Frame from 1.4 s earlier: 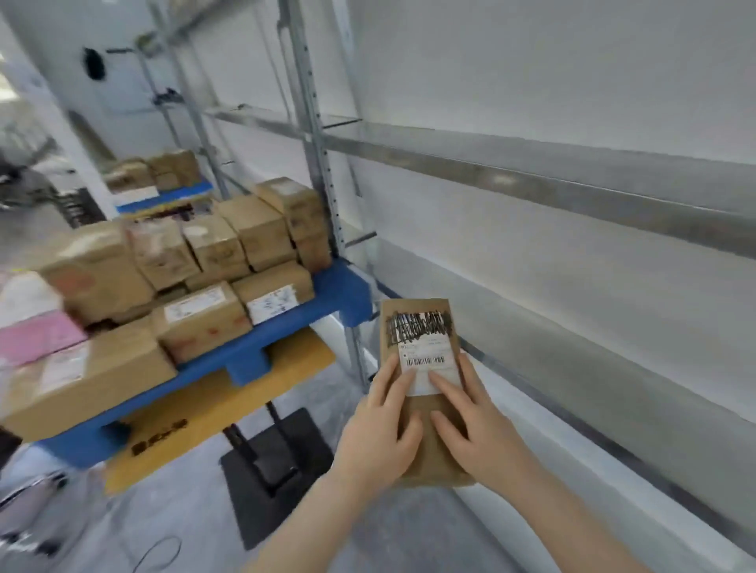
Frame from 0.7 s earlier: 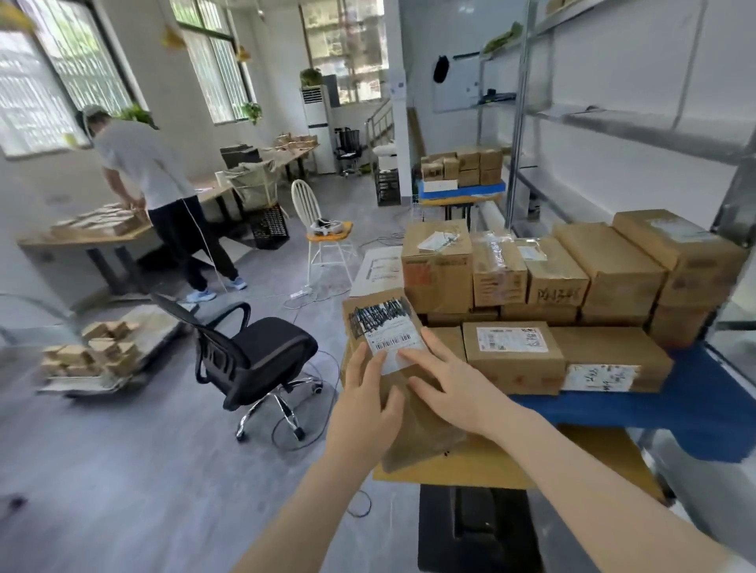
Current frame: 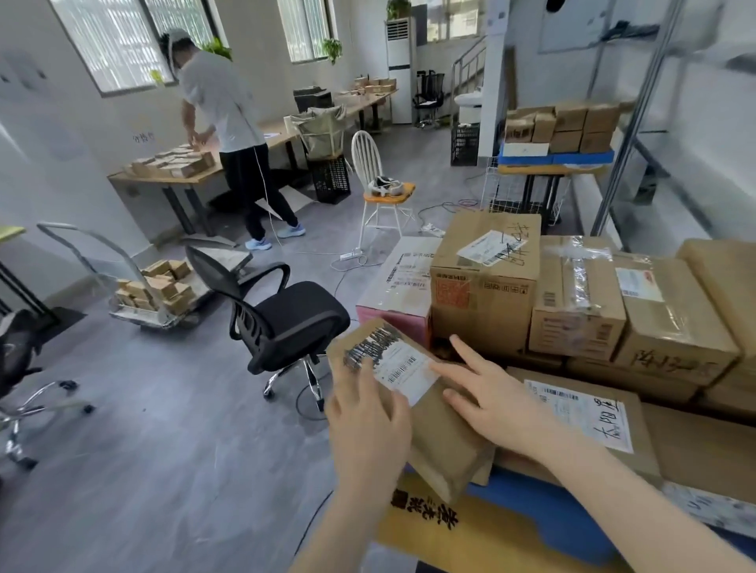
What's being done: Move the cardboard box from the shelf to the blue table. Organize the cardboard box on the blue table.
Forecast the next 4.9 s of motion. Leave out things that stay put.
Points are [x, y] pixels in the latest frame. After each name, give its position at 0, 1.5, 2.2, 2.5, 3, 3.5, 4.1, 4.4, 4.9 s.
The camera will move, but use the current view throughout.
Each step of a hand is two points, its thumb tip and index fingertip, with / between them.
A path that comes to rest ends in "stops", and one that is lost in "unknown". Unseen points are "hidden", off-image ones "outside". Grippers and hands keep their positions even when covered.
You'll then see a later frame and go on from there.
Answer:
long cardboard box with black-scribbled label: [410, 402] hidden hidden hidden hidden hidden hidden [416, 364] [416, 364]
left hand: [393, 390]/[371, 354] outside unknown
right hand: [443, 391]/[428, 360] outside unknown

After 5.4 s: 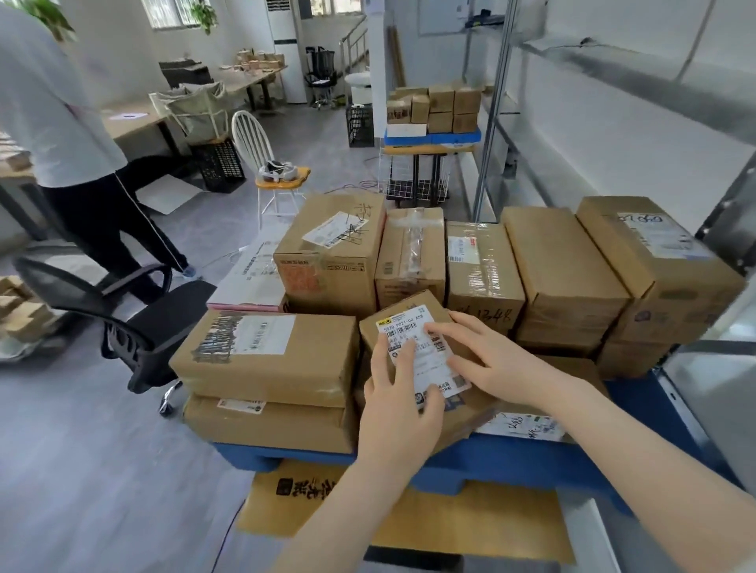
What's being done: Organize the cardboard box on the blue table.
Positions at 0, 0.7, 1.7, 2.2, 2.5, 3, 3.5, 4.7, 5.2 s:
small cardboard box with yellow-cornered white label: [425, 369] [422, 364] [421, 340] stops
left hand: [435, 382]/[412, 336] [403, 351]/[400, 318] [383, 359]/[378, 319] [380, 356]/[372, 316] [284, 317]/[278, 288] [234, 310]/[216, 291] [261, 270]/[249, 240] [289, 258]/[291, 236] [418, 383]/[423, 323]
right hand: [445, 356]/[424, 325] [422, 418]/[433, 356] [476, 367]/[448, 340] [452, 373]/[447, 336] [494, 382]/[499, 341] [395, 326]/[407, 293] [353, 270]/[363, 237] [326, 255]/[341, 231] [398, 261]/[406, 239]

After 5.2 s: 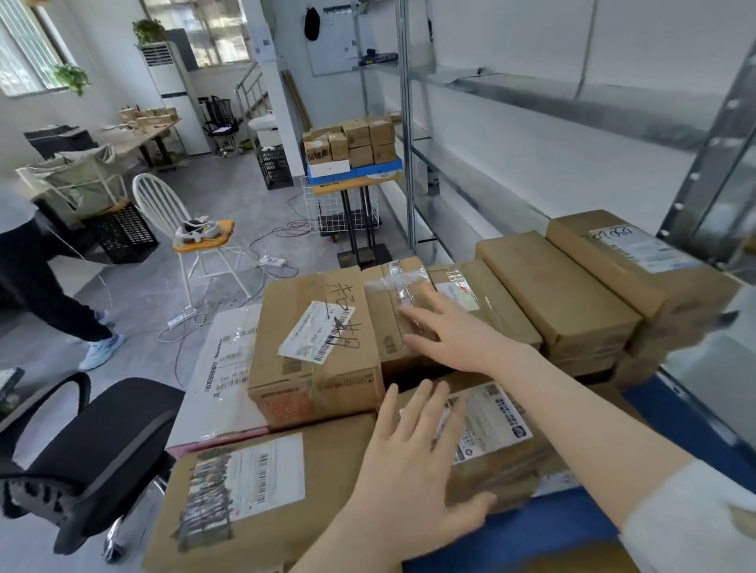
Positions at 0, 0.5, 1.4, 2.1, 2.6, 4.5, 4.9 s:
left hand: [487, 493]/[459, 407] [458, 494]/[445, 418] [429, 368]/[395, 331] [487, 486]/[462, 373] [513, 382]/[474, 305] [198, 394]/[196, 412] [225, 388]/[213, 381]
right hand: [403, 335]/[399, 304] [412, 367]/[400, 312] [432, 373]/[417, 321] [488, 413]/[480, 353] [483, 338]/[473, 304] [626, 268]/[650, 261] [635, 265]/[657, 256]

